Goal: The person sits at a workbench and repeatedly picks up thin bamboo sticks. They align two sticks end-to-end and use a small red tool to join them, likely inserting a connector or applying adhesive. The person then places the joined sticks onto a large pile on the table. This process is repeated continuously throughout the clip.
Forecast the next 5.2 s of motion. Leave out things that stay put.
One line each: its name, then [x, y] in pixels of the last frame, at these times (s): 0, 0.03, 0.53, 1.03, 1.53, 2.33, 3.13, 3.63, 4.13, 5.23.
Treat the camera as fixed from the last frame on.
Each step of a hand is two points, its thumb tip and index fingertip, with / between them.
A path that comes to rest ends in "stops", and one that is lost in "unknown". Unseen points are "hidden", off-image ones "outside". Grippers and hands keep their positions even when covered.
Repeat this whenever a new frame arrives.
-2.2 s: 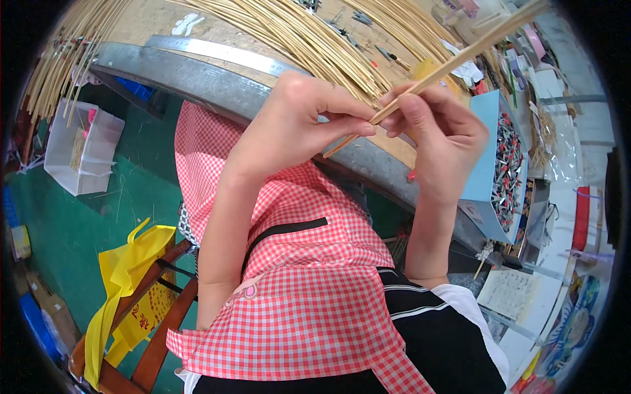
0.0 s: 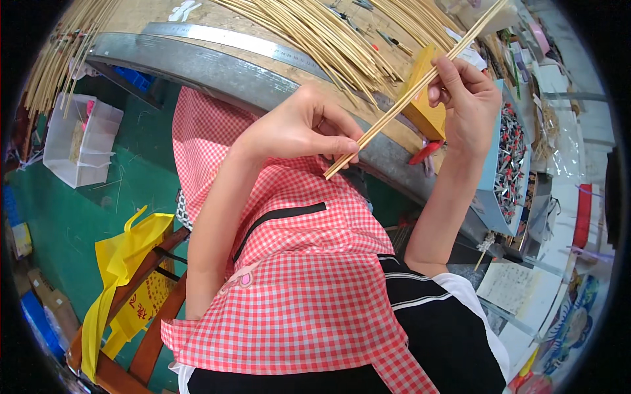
pair of thin bamboo sticks: [414, 91] [415, 91] [413, 99] [419, 101] [427, 92] [386, 116] [363, 48] [396, 126] [366, 85] [275, 90]
single thin bamboo stick: [416, 91] [417, 91] [418, 100] [427, 99] [438, 93] [486, 122] [511, 174] [517, 173] [532, 172] [532, 172]
left hand: [354, 150]/[360, 144] [354, 151]/[360, 146] [362, 151]/[370, 148] [360, 154]/[364, 152] [374, 177]/[379, 170] [365, 160]/[368, 151] [357, 150]/[360, 141] [364, 154]/[368, 146] [373, 159]/[374, 150] [261, 71]/[270, 66]
right hand: [442, 59]/[436, 66] [442, 59]/[435, 66] [450, 62]/[438, 61] [460, 69]/[445, 64] [448, 75]/[440, 72] [504, 92]/[495, 85] [520, 185]/[515, 187] [548, 216]/[549, 203] [372, 114]/[372, 109] [354, 148]/[347, 128]

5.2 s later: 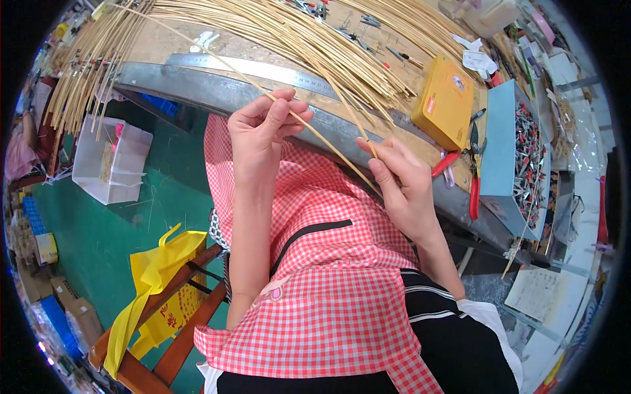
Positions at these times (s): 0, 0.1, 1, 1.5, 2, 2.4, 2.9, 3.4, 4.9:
pair of thin bamboo sticks: [296, 116] [296, 117] [262, 89] [222, 124] [193, 116] [187, 100] [187, 96] [202, 95] [252, 108]
left hand: [282, 100]/[290, 94] [283, 101]/[292, 94] [291, 105]/[299, 98] [260, 152]/[265, 143] [223, 131]/[227, 124] [247, 126]/[249, 121] [248, 116]/[248, 111] [256, 113]/[255, 108] [296, 132]/[287, 123]
right hand: [372, 166]/[365, 147] [372, 165]/[366, 146] [355, 170]/[352, 162] [345, 193]/[340, 212] [411, 33]/[409, 33] [414, 29]/[415, 29] [378, 80]/[351, 51] [339, 157]/[315, 123] [323, 163]/[323, 146]

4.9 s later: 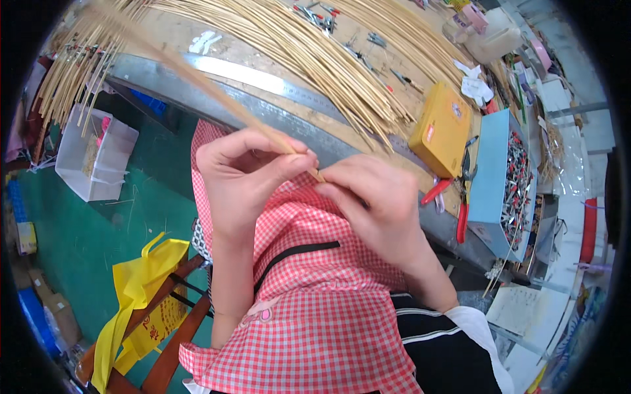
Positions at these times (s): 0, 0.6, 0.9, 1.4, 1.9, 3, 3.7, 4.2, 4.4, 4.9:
pair of thin bamboo sticks: [256, 126] [461, 90] [427, 86] [422, 88] [472, 125] [445, 119] [380, 105] [426, 131] [427, 144] [428, 151]
small grey metal clip: [398, 76] [398, 76] [398, 76] [398, 76] [398, 76] [398, 76] [401, 76] [434, 164] [427, 166] [420, 167]
left hand: [302, 157]/[294, 147] [374, 153]/[380, 136] [357, 132]/[362, 119] [345, 138]/[351, 126] [371, 148]/[378, 138] [368, 148]/[384, 134] [348, 137]/[357, 140] [373, 164]/[378, 163] [377, 170]/[382, 169] [378, 173]/[384, 171]
right hand: [326, 190]/[328, 174] [451, 99]/[440, 78] [402, 103]/[401, 86] [375, 120]/[375, 112] [452, 118]/[448, 108] [465, 113]/[454, 117] [407, 75]/[409, 73] [435, 175]/[428, 155] [428, 179]/[424, 160] [422, 179]/[418, 160]

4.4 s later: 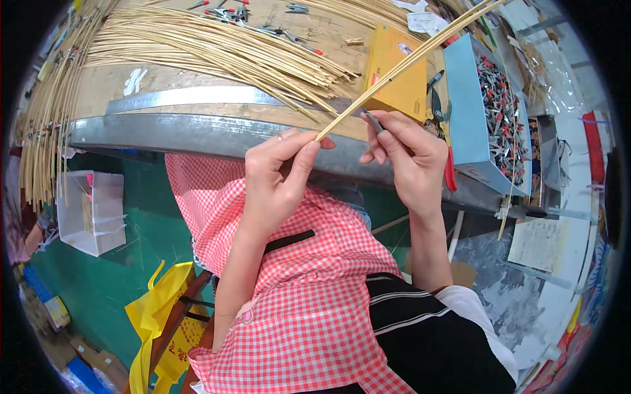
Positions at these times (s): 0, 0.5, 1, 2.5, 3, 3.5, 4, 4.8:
pair of thin bamboo sticks: [365, 97] [370, 104] [386, 129] [364, 147] [319, 103] [322, 125] [328, 122] [319, 126]
small grey metal clip: [373, 121] [366, 125] [339, 167] hidden hidden [204, 216] [209, 214] [216, 210]
small grey metal clip: hidden hidden hidden hidden hidden [336, 58] [344, 64] [331, 136]
left hand: [316, 143]/[324, 140] [319, 146]/[328, 142] [291, 163]/[302, 149] [314, 171]/[322, 167] [275, 145]/[283, 139] [292, 146]/[299, 140] [299, 146]/[301, 140] [302, 142]/[303, 135]
right hand: [380, 134]/[367, 116] [373, 137]/[361, 118] [437, 114]/[424, 104] [337, 165]/[331, 149] [322, 42]/[326, 40] [352, 64]/[353, 59] [356, 68]/[354, 59] [339, 142]/[328, 126]

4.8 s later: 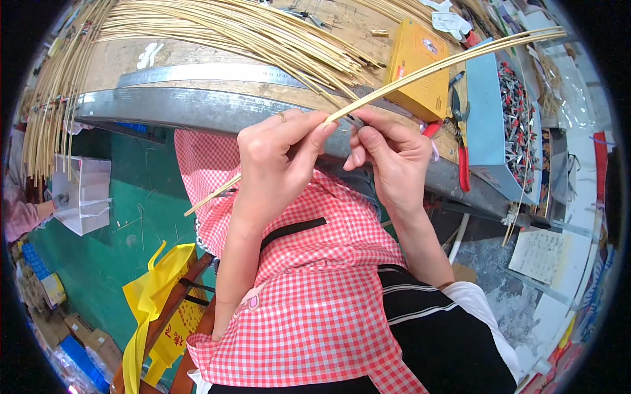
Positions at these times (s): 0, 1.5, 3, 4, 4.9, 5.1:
pair of thin bamboo sticks: [345, 110] [331, 145] [302, 114] [351, 147] [305, 75] [316, 69]
small grey metal clip: [229, 190] [200, 206] [212, 183] [232, 180] hidden hidden
small grey metal clip: hidden hidden [351, 79] [370, 166] [234, 108] [240, 107]
left hand: [326, 126]/[327, 119] [320, 152]/[323, 140] [303, 121]/[303, 116] [338, 150]/[345, 140] [169, 117]/[166, 102] [173, 118]/[171, 106]
right hand: [363, 129]/[353, 112] [366, 147]/[368, 119] [355, 80]/[343, 69] [422, 131]/[410, 113] [580, 132]/[576, 124] [570, 114]/[566, 105]

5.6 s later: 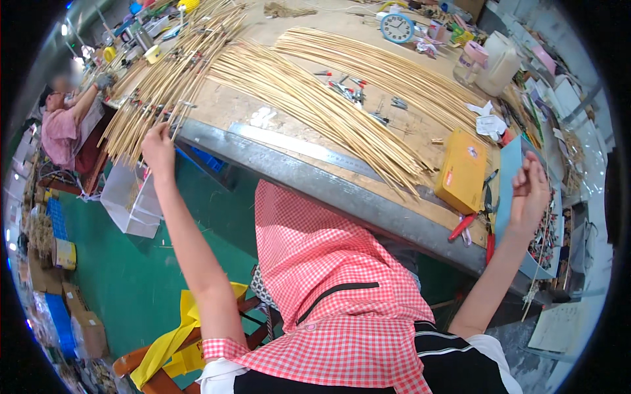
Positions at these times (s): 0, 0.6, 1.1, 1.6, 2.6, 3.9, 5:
pair of thin bamboo sticks: [187, 89] [207, 97] [207, 97] [207, 97] hidden hidden hidden
pair of thin bamboo sticks: hidden hidden hidden [417, 119] [305, 184] [338, 176] [347, 179]
small grey metal clip: [172, 116] [190, 115] stops
left hand: [165, 128]/[164, 124] [202, 130]/[204, 118] [298, 163]/[306, 152] [332, 164]/[337, 146] [299, 172]/[306, 170] [330, 163]/[336, 164] [356, 184]/[361, 182]
right hand: [534, 162]/[529, 152] [469, 118]/[470, 113] [481, 114]/[482, 112] [474, 169]/[470, 171] [432, 311]/[433, 310] [421, 353]/[418, 353] [387, 235]/[385, 234]

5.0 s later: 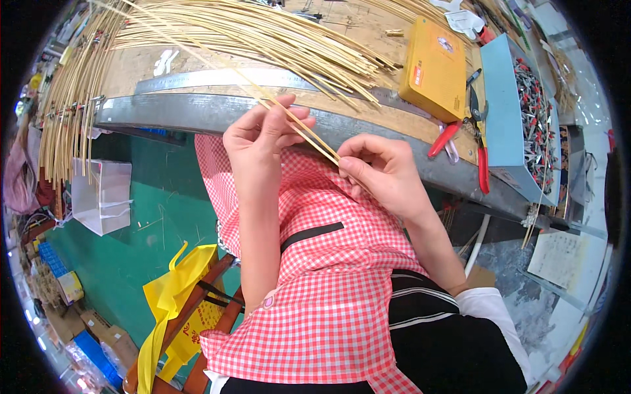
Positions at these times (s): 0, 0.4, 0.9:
pair of thin bamboo sticks: [266, 100] [265, 111] [249, 107]
left hand: [278, 105]/[288, 100] [264, 108]/[274, 102] [264, 112]/[274, 99]
right hand: [341, 164]/[338, 163] [360, 167]/[358, 162] [358, 161]/[356, 156]

